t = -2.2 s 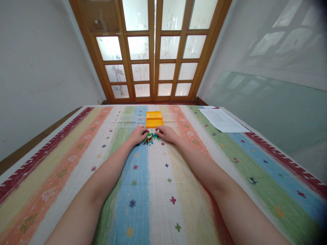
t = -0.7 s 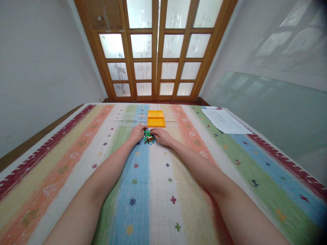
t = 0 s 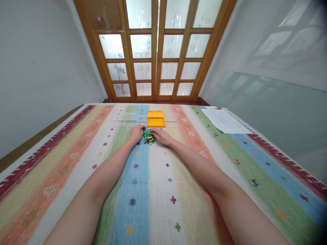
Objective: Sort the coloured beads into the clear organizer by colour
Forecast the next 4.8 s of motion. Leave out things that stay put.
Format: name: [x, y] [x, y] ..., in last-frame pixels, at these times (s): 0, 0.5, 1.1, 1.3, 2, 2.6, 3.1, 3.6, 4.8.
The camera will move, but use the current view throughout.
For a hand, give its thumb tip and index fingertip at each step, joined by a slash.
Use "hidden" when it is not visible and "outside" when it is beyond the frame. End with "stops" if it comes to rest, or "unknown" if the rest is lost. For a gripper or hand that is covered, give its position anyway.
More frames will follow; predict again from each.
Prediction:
small green bead: hidden hidden hidden hidden hidden hidden hidden [145, 129] [125, 121]
left hand: [142, 130]/[147, 130] [144, 131]/[150, 130] [142, 129]/[148, 129] [142, 130]/[148, 129] [142, 130]/[148, 129] [140, 127]/[144, 126] [141, 128]/[145, 126] [144, 130]/[147, 129] [127, 122]/[129, 121]
right hand: [154, 134]/[148, 134] [159, 132]/[154, 132] [147, 145]/[149, 136] [147, 142]/[150, 135] [148, 138]/[151, 132] [143, 149]/[137, 147] [149, 142]/[149, 143] [155, 133]/[154, 132] [163, 127]/[161, 127]

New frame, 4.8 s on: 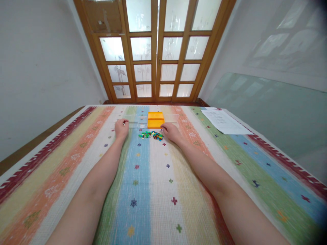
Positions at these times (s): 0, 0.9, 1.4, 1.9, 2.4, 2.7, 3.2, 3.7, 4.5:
right hand: [164, 128]/[161, 128] [168, 127]/[167, 127] stops

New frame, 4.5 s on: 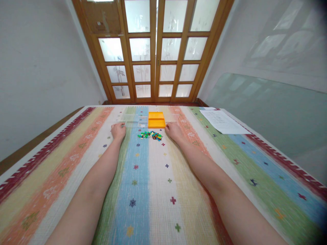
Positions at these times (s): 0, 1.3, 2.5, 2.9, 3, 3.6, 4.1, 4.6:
left hand: [124, 127]/[124, 124] [138, 138]/[140, 137] [123, 128]/[124, 123] [123, 128]/[122, 122] [123, 127]/[121, 122] [125, 128]/[125, 122] [133, 132]/[137, 128] [136, 133]/[139, 130]
right hand: [167, 127]/[166, 128] [158, 131]/[159, 133] [155, 133]/[155, 135] [155, 133]/[155, 135] [155, 133]/[155, 135] [150, 137]/[148, 135] [145, 143]/[140, 137] [145, 143]/[142, 136]

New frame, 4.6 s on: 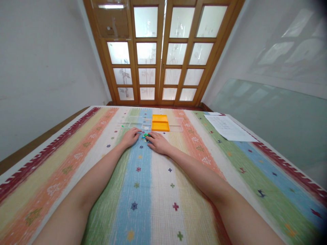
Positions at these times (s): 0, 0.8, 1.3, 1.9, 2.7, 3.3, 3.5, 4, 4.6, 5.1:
small blue bead: hidden hidden hidden hidden hidden hidden hidden [152, 135] [159, 128] [174, 124]
right hand: [148, 145]/[145, 138] [147, 144]/[145, 136] [146, 142]/[144, 137] [150, 141]/[146, 140] [154, 139]/[150, 137] [154, 138]/[150, 136] [154, 138]/[150, 137] [154, 138]/[151, 138] [160, 129]/[158, 128] [175, 125]/[173, 123]

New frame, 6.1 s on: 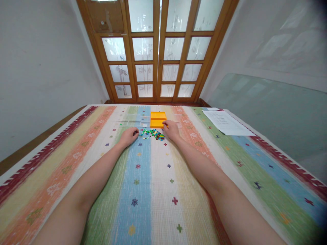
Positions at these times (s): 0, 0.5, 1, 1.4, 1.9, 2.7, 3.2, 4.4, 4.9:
small green bead: hidden hidden hidden hidden [141, 134] [139, 132] [129, 125] [121, 125] hidden
left hand: [138, 134]/[139, 134] [137, 136]/[139, 135] [135, 136]/[138, 136] [140, 136]/[141, 137] [141, 137]/[142, 136] [139, 134]/[140, 134] [129, 126]/[130, 126] [121, 122]/[120, 123] [122, 123]/[121, 120]

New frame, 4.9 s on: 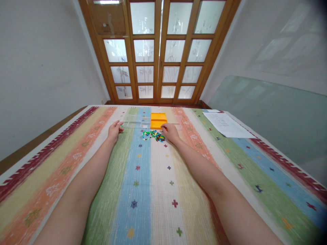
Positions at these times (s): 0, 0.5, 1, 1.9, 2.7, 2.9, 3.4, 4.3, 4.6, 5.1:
small blue bead: hidden hidden hidden hidden [152, 133] [166, 122] [175, 121] [169, 122] stops
left hand: [122, 124]/[121, 121] [130, 130]/[133, 129] [131, 131]/[134, 130] [131, 131]/[134, 130] [140, 135]/[143, 135] [140, 136]/[144, 134] [142, 137]/[145, 132] [142, 137]/[147, 134] stops
right hand: [163, 128]/[161, 128] [148, 137]/[145, 135] [147, 140]/[144, 140] [149, 139]/[149, 139] [154, 134]/[153, 134] [167, 124]/[166, 124] [176, 123]/[175, 119] [171, 124]/[168, 122] stops

